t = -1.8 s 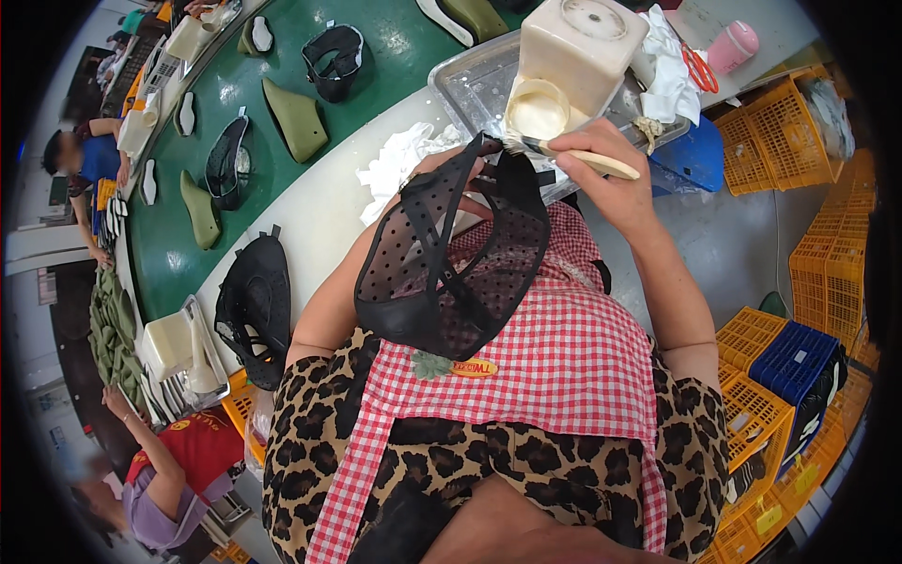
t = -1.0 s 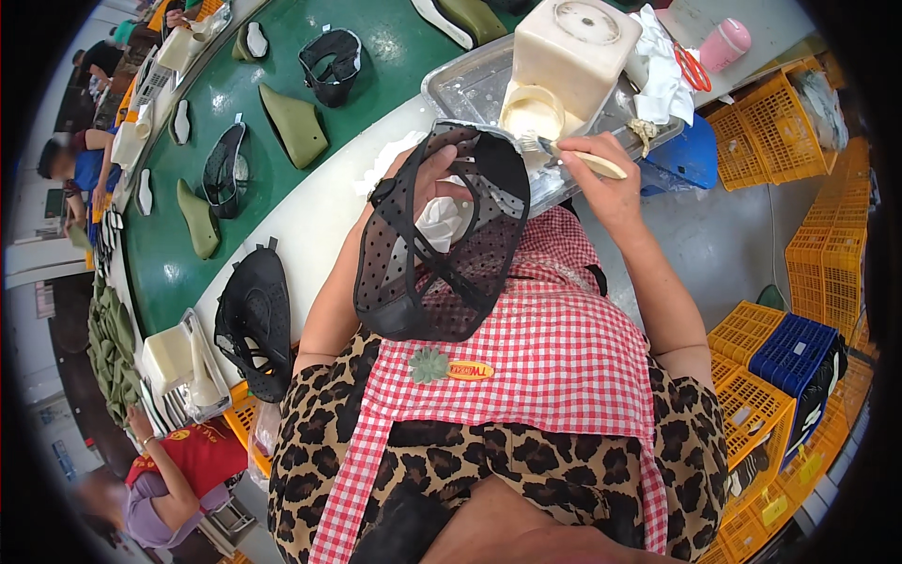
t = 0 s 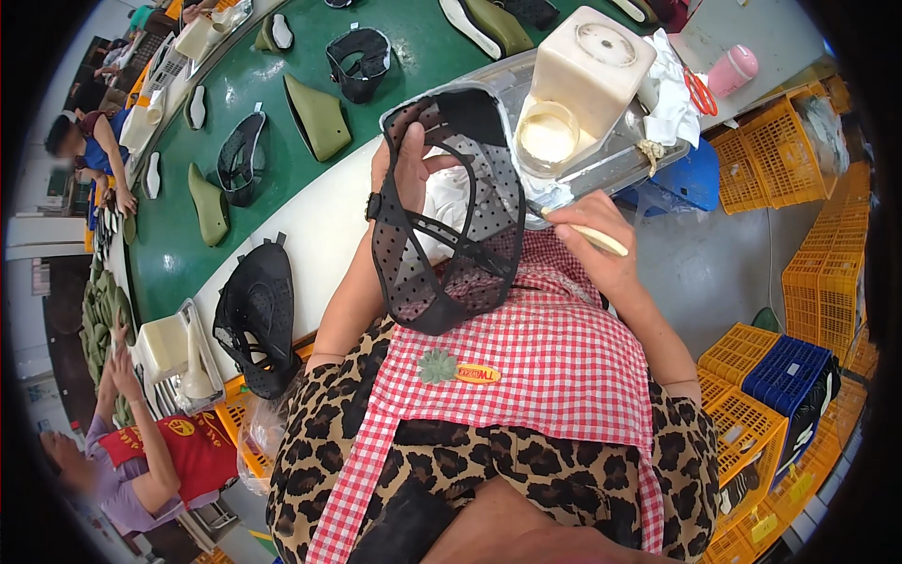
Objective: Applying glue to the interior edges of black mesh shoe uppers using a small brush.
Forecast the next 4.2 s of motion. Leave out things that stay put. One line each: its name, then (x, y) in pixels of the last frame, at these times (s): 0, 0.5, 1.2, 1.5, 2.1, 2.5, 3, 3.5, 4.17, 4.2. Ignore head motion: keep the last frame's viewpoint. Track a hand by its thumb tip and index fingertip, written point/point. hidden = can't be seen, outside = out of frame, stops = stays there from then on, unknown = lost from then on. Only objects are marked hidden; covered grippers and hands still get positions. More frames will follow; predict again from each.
wooden-handled glue brush: (578, 230) (554, 221) (576, 148) (548, 157) (546, 204) (563, 195) (574, 145) (577, 172) (561, 196) (564, 196)
black dotted mesh shoe upper: (448, 211) (448, 188) (446, 160) (449, 168) (405, 166) (389, 166) (383, 169) (382, 150) (416, 153) (420, 154)
left hand: (415, 122)/(429, 102) (394, 110)/(402, 77) (430, 126)/(456, 110) (428, 134)/(458, 115) (385, 137)/(414, 111) (361, 137)/(403, 124) (353, 148)/(421, 148) (335, 129)/(423, 114) (373, 131)/(461, 129) (379, 134)/(466, 130)
right hand: (560, 228)/(555, 217) (526, 215)/(533, 207) (557, 157)/(564, 132) (531, 167)/(532, 143) (533, 206)/(532, 186) (551, 195)/(551, 179) (567, 148)/(567, 138) (564, 172)/(563, 160) (543, 196)/(542, 184) (544, 195)/(544, 182)

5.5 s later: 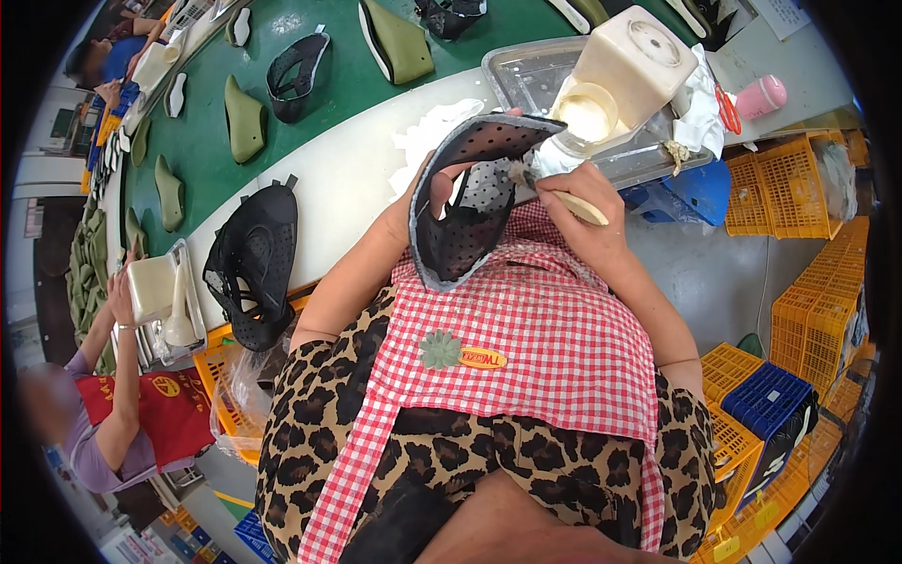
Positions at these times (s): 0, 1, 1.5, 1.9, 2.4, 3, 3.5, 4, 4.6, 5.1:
wooden-handled glue brush: (560, 197) (542, 194) (587, 124) (587, 65) (608, 38) (583, 133) (570, 131) (545, 138) (433, 179) (432, 74)
black dotted mesh shoe upper: (468, 195) (434, 175) (425, 158) (477, 177) (481, 126) (167, 150) (198, 136) stops
black dotted mesh shoe upper: hidden hidden hidden hidden hidden hidden (273, 260) (258, 227) (278, 211) (313, 207)
crumpled white cloth: (427, 138) (427, 138) (427, 138) (427, 138) (427, 138) (427, 138) (427, 138) (427, 138) (423, 181) (437, 98)
left hand: (451, 176)/(519, 123) (394, 175)/(468, 105) (409, 147)/(436, 153) (450, 139)/(472, 123) (393, 179)/(403, 176) (179, 140)/(177, 128) (235, 245)/(208, 233) (213, 257)/(216, 235) (229, 240)/(224, 247) (253, 216)/(248, 215)
right hand: (547, 195)/(547, 186) (526, 201)/(520, 191) (555, 151)/(558, 113) (558, 115)/(543, 62) (572, 70)/(581, 22) (555, 138)/(555, 98) (550, 153)/(545, 121) (533, 157)/(526, 136) (449, 201)/(436, 196) (441, 98)/(430, 93)

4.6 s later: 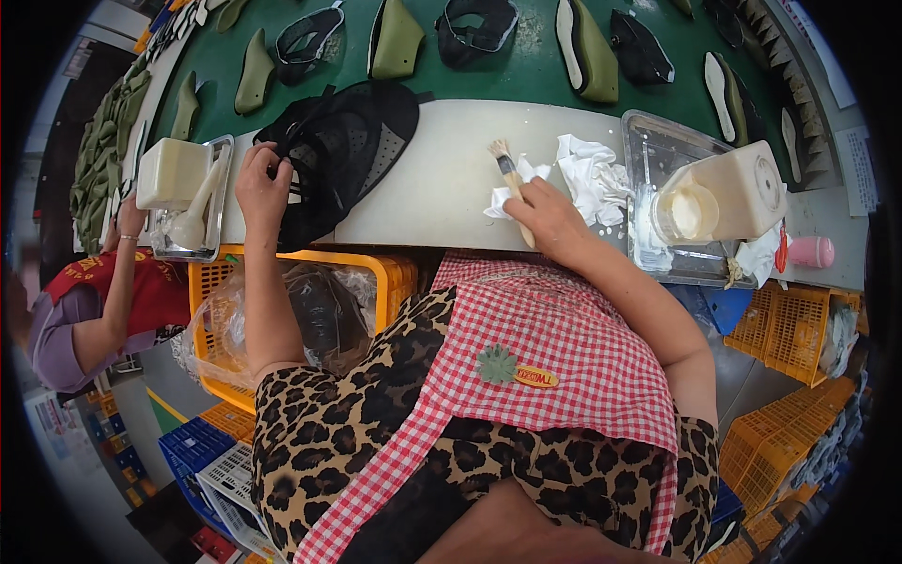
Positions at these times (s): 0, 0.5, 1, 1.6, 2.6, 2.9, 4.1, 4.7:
wooden-handled glue brush: (514, 190) (547, 93) (609, 146) (657, 138) (669, 103) (665, 98) (637, 144) (630, 141)
black dotted mesh shoe upper: (345, 152) (386, 164) (450, 128) (473, 159) (478, 290) (488, 279) (516, 312) (515, 312)
crumpled white cloth: (519, 192) (548, 119) (571, 179) (596, 204) (600, 160) (597, 156) (586, 178) (595, 160)
left hand: (283, 159)/(274, 164) (322, 146)/(317, 143) (356, 108)/(342, 114) (371, 116)/(348, 131) (388, 221)/(359, 217) (402, 242)/(372, 227) (436, 288)/(412, 261) (431, 289)/(411, 266)
right hand: (520, 217)/(511, 208) (545, 118)/(538, 109) (587, 168)/(594, 151) (620, 163)/(633, 130) (628, 134)/(638, 100) (636, 125)/(635, 105) (621, 165)/(615, 150) (610, 156)/(611, 147)

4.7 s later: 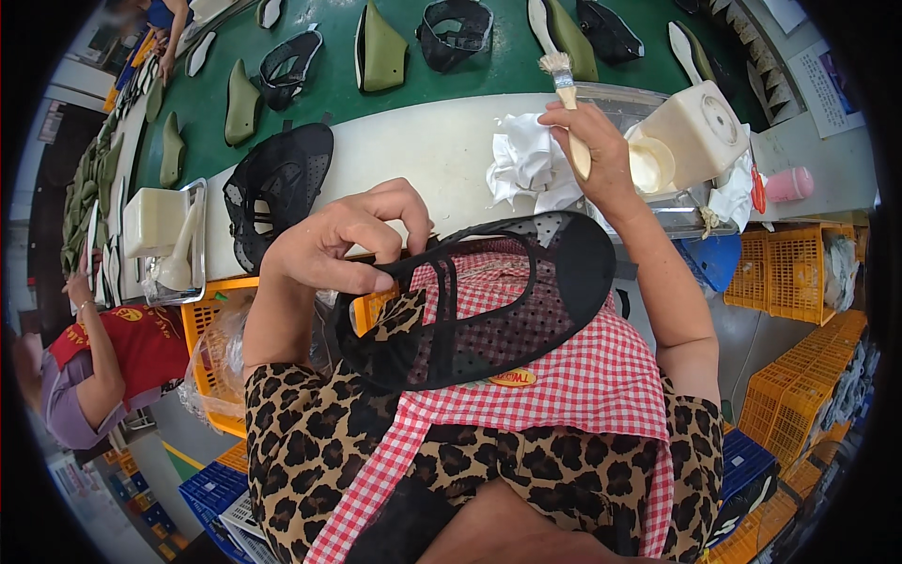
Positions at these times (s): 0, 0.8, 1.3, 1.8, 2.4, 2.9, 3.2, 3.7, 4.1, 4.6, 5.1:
wooden-handled glue brush: (569, 113) (589, 122) (637, 124) (645, 174) (637, 179) (618, 204) (661, 206) (644, 193) (667, 197) (642, 230) (651, 217)
black dotted mesh shoe upper: (476, 302) (471, 286) (461, 271) (485, 260) (488, 230) (481, 254) (482, 249) (498, 215) (512, 204) (499, 208) (513, 196)
left hand: (384, 291)/(364, 272) (529, 204)/(532, 113) (498, 171)/(497, 162) (510, 203)/(556, 157) (423, 140)/(492, 167) (553, 212)/(566, 200) (556, 208)/(566, 210) (574, 186)/(582, 203) (583, 187)/(584, 205) (576, 164)/(582, 173) (572, 134)/(581, 138)
right hand: (552, 133)/(551, 123) (554, 160)/(555, 143) (607, 149)/(608, 123) (605, 209)/(620, 184) (602, 210)/(613, 182) (588, 234)/(596, 210) (651, 200)/(648, 180) (636, 193)/(639, 183) (654, 193)/(657, 182) (635, 230)/(635, 220) (644, 216)/(649, 207)

